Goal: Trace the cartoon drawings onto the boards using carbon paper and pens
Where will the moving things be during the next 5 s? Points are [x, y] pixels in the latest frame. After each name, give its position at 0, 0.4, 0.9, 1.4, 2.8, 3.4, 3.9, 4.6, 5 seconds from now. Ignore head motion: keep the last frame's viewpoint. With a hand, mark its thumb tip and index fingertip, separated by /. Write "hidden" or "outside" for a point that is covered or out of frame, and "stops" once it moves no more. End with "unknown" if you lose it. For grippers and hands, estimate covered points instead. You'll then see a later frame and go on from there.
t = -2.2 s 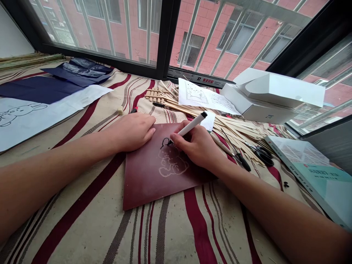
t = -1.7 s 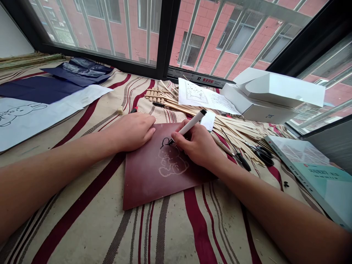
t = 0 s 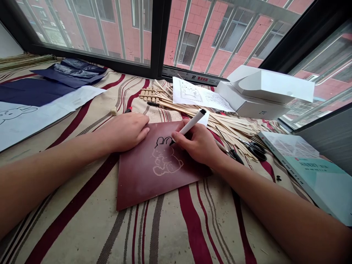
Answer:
white marker pen with black ends: [189, 126] [189, 127] [187, 131] [186, 132] [186, 131] [185, 132] [185, 135] stops
right hand: [172, 134]/[180, 139] [174, 137]/[181, 141] [172, 141]/[181, 145] [171, 141]/[180, 146] [172, 139]/[180, 145] [174, 143]/[184, 147] [175, 147]/[185, 151] [174, 149]/[183, 152] [175, 144]/[184, 149]

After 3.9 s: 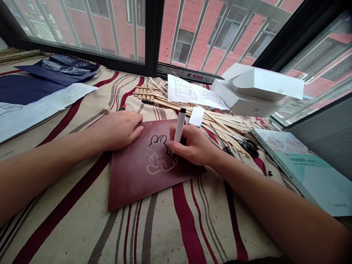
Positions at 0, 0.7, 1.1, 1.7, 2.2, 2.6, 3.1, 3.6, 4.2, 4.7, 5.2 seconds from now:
white marker pen with black ends: [178, 133] [177, 135] [178, 133] [178, 136] [178, 138] [178, 136] [179, 133] [192, 120] [174, 140] [174, 143] [173, 145]
right hand: [169, 145]/[178, 148] [168, 147]/[177, 150] [169, 142]/[177, 147] [171, 146]/[180, 150] [169, 151]/[178, 154] [171, 147]/[179, 150] [167, 144]/[178, 148] [168, 135]/[177, 140] [157, 142]/[164, 143] [156, 146]/[164, 147] [156, 148]/[164, 150]

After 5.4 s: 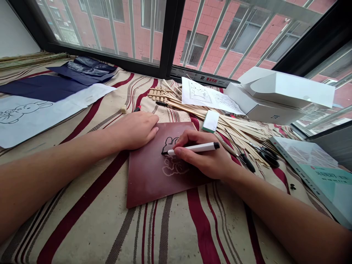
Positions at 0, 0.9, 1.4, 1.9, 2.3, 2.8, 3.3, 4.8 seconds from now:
white marker pen with black ends: [191, 149] [195, 149] [196, 146] [198, 145] [200, 146] [200, 147] [199, 145] [205, 143]
right hand: [174, 152]/[181, 154] [179, 150]/[186, 153] [181, 147]/[187, 152] [183, 147]/[191, 151] [183, 148]/[193, 153] [183, 148]/[191, 153] [184, 146]/[194, 151] [189, 148]/[200, 151]

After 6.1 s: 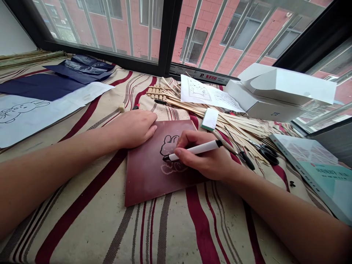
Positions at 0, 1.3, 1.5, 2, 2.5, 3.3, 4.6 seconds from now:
white marker pen with black ends: [194, 150] [196, 150] [195, 151] [194, 150] [192, 151] [194, 157] [209, 144]
right hand: [173, 153]/[183, 156] [177, 153]/[188, 157] [176, 154]/[188, 158] [173, 154]/[184, 157] [173, 156]/[183, 159] [174, 160]/[183, 164] [195, 152]/[208, 153]

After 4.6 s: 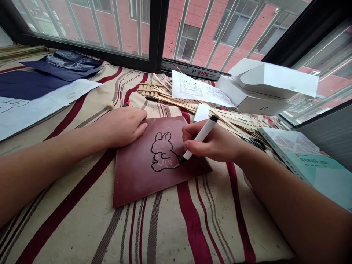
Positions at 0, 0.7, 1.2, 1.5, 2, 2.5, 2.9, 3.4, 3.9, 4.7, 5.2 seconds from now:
white marker pen with black ends: [199, 139] [196, 142] [206, 130] [198, 129] [196, 142] [193, 145] [194, 148] [196, 152] [200, 144] [198, 145] [197, 147]
right hand: [185, 148]/[197, 148] [181, 151]/[194, 152] [182, 137]/[193, 143] [172, 145]/[179, 143] [168, 153]/[184, 153] [168, 155]/[181, 154] [168, 159]/[180, 158] [170, 164]/[181, 164] [171, 159]/[186, 156] [170, 159]/[184, 155] [168, 159]/[183, 156]

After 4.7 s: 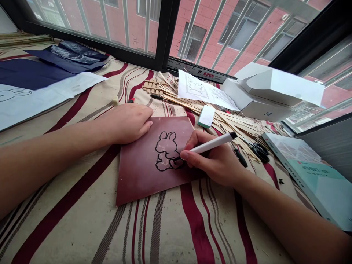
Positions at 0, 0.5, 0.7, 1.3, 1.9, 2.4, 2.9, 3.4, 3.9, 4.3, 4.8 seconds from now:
white marker pen with black ends: [206, 147] [204, 148] [204, 146] [205, 148] [201, 152] [200, 152] [194, 151] [198, 149] [192, 139] stops
right hand: [176, 159]/[190, 156] [174, 159]/[189, 157] [174, 156]/[190, 154] [175, 155]/[187, 155] [171, 160]/[183, 162] [170, 160]/[183, 160] [163, 167]/[177, 161] [170, 156]/[182, 159] [162, 147]/[176, 146] stops

